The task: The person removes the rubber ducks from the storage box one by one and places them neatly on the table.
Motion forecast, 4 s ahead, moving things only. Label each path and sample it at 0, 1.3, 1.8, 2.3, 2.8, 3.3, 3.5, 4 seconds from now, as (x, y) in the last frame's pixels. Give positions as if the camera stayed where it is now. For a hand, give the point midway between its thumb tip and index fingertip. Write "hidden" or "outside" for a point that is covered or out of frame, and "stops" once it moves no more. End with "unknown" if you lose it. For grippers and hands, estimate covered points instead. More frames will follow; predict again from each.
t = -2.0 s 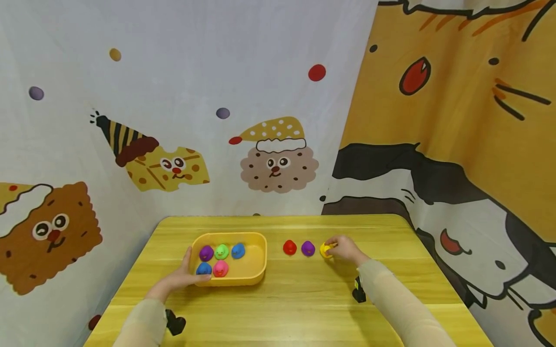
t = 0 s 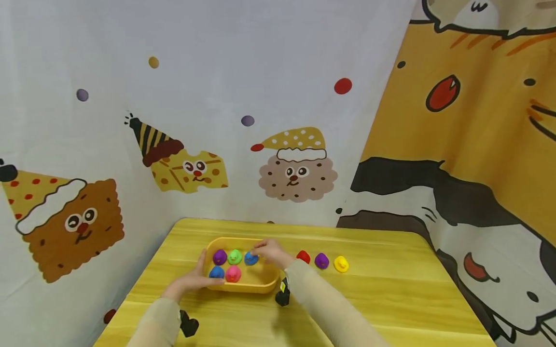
blue rubber duck: (251, 258) (250, 258) (250, 258) (249, 259) (251, 251) (260, 245) (266, 243) (279, 240)
right hand: (252, 252) (250, 257) (250, 258) (249, 258) (251, 250) (262, 244) (267, 242) (281, 240)

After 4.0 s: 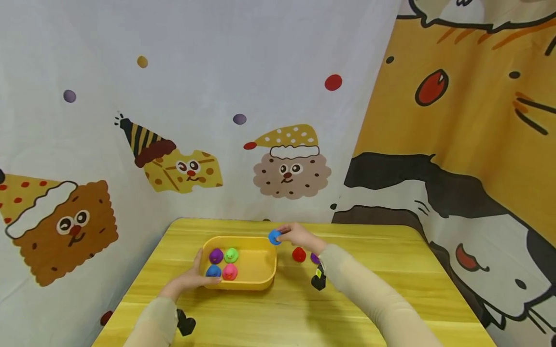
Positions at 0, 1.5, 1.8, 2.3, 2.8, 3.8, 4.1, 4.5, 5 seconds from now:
blue rubber duck: (275, 237) (317, 238) (327, 240) (340, 242) (349, 244) (356, 255) (355, 258) stops
right hand: (276, 237) (320, 238) (330, 240) (343, 241) (353, 245) (360, 254) (360, 257) stops

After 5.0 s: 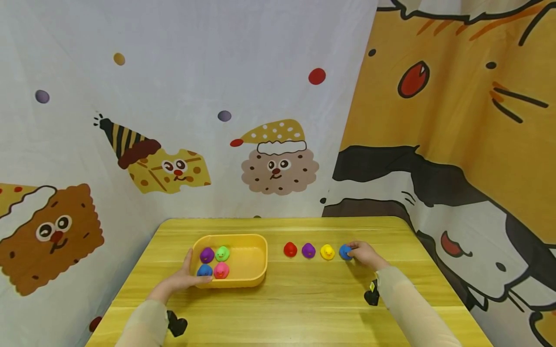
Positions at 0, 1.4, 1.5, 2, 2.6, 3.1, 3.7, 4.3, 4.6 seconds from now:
right hand: (350, 251) (315, 233) (306, 233) (269, 237) (237, 243) (223, 257) (219, 264) (218, 269) (218, 270)

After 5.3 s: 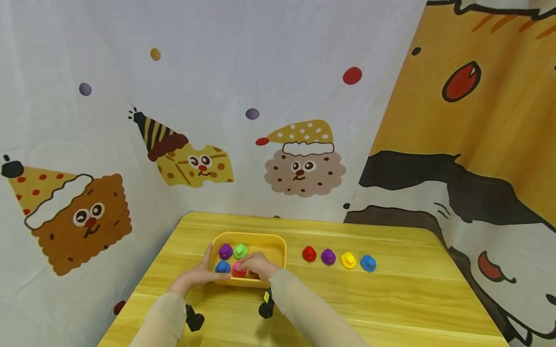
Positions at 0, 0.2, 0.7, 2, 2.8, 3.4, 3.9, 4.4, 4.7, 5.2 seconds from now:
pink rubber duck: (239, 270) (240, 269) (244, 262) (262, 259) (287, 258) (303, 264) (308, 272) (309, 277) stops
right hand: (237, 268) (238, 267) (242, 261) (262, 258) (288, 256) (304, 263) (308, 273) stops

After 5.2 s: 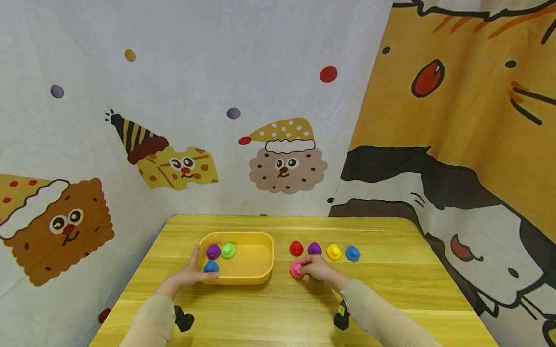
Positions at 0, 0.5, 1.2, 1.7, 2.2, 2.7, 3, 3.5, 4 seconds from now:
right hand: (299, 270) (299, 270) (295, 258) (270, 244) (243, 242) (230, 243) (228, 245) (227, 247) (226, 251)

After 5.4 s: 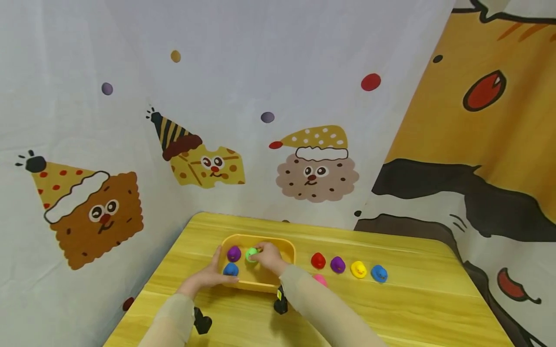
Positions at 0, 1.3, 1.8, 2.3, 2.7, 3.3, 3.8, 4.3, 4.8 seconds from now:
green rubber duck: (252, 254) (261, 256) (267, 256) (278, 253) (288, 252) (302, 254) (317, 258) (330, 266) (337, 275)
right hand: (251, 255) (261, 258) (267, 258) (278, 255) (288, 253) (303, 254) (318, 258) (331, 266) (338, 277)

